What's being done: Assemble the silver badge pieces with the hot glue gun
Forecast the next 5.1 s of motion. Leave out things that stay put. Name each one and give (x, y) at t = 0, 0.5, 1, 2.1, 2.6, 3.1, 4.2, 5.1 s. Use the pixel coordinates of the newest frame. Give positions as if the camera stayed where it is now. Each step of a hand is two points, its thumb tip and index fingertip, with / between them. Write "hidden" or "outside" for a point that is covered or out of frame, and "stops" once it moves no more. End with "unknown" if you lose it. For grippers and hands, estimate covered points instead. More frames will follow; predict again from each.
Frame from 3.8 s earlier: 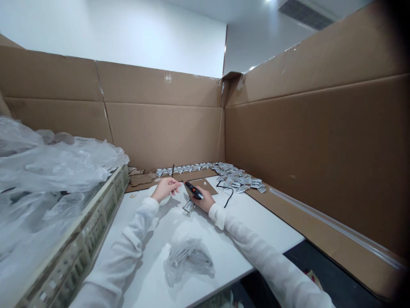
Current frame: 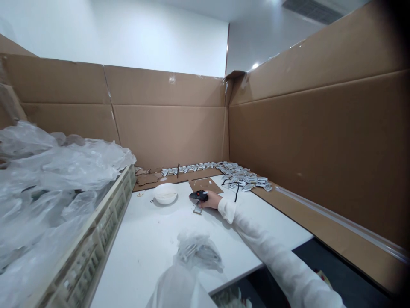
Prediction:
black hot glue gun: (199, 197) (201, 193) (204, 188) (236, 168) (212, 179) (205, 186) (204, 189) (208, 187)
silver badge piece: (198, 210) hidden hidden (200, 189) (190, 186) (188, 190) stops

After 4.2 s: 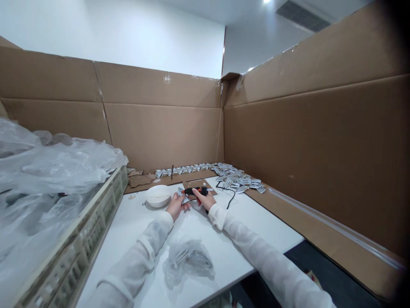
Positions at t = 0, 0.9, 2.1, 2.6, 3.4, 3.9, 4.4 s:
silver badge piece: (182, 193) (182, 192) (185, 199) (184, 199) (188, 201) (186, 200) (185, 198)
right hand: (193, 188)/(199, 203) (196, 187)/(198, 195) (193, 189)/(198, 201) (193, 190)/(198, 202) (194, 195)/(193, 196) stops

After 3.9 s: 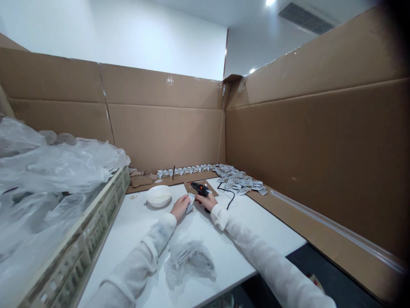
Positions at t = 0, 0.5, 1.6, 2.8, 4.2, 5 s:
black hot glue gun: (200, 189) (199, 190) (198, 192) (198, 193) (202, 188) (194, 197)
silver badge piece: (188, 200) (186, 199) (186, 200) (186, 199) (195, 208) hidden
right hand: (196, 195)/(196, 198) (194, 192)/(197, 198) (194, 192)/(197, 204) (194, 191)/(198, 204) (197, 197)/(199, 199) (191, 205)/(191, 206)

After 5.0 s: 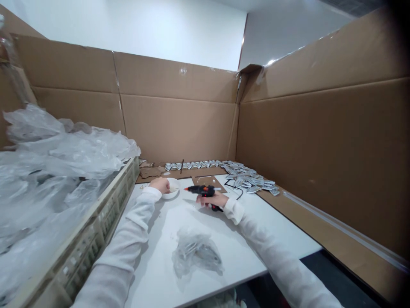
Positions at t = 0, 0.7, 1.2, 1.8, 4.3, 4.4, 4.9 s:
black hot glue gun: (202, 191) (194, 212) (200, 194) (209, 186) (197, 195) (194, 199) (205, 191)
clear plastic bag: (197, 252) (197, 252) (196, 234) (191, 202) hidden hidden hidden
silver badge piece: hidden hidden hidden hidden (184, 211) (184, 211) (193, 203)
right hand: (199, 199)/(199, 199) (200, 229)/(196, 224) (196, 207)/(198, 205) (203, 189)/(205, 189) (193, 206)/(195, 202) (192, 211)/(193, 204) unknown

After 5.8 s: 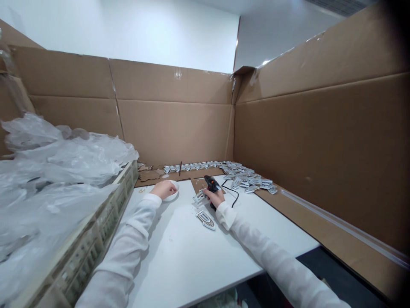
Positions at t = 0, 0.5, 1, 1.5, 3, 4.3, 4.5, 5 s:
black hot glue gun: (211, 184) (210, 185) (213, 184) (209, 185) (210, 183) (204, 189) stops
silver badge piece: (199, 198) (198, 198) (200, 196) (202, 202) (201, 198) (189, 187) stops
left hand: (174, 192)/(176, 193) (175, 185)/(175, 186) (195, 184)/(196, 186) (204, 196)/(207, 199) (201, 198)/(199, 199) (193, 189)/(190, 190) stops
right hand: (203, 189)/(207, 189) (202, 190)/(205, 191) (205, 189)/(207, 190) (202, 189)/(202, 187) (202, 187)/(202, 185) (199, 188)/(200, 196) stops

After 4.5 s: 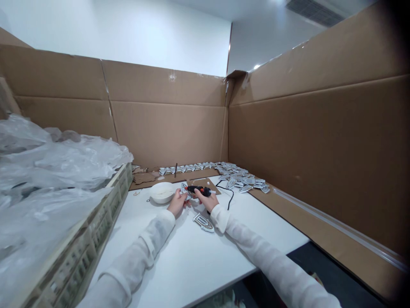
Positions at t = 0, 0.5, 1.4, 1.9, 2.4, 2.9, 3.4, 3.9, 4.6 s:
black hot glue gun: (200, 191) (200, 191) (200, 191) (207, 185) (201, 189) (200, 191) stops
silver badge piece: (185, 189) (184, 189) (185, 188) (189, 189) (187, 196) (185, 199) stops
right hand: (195, 190)/(197, 199) (195, 190)/(196, 198) (195, 190)/(195, 197) (202, 183)/(203, 190) (197, 188)/(199, 198) (196, 189)/(199, 200) stops

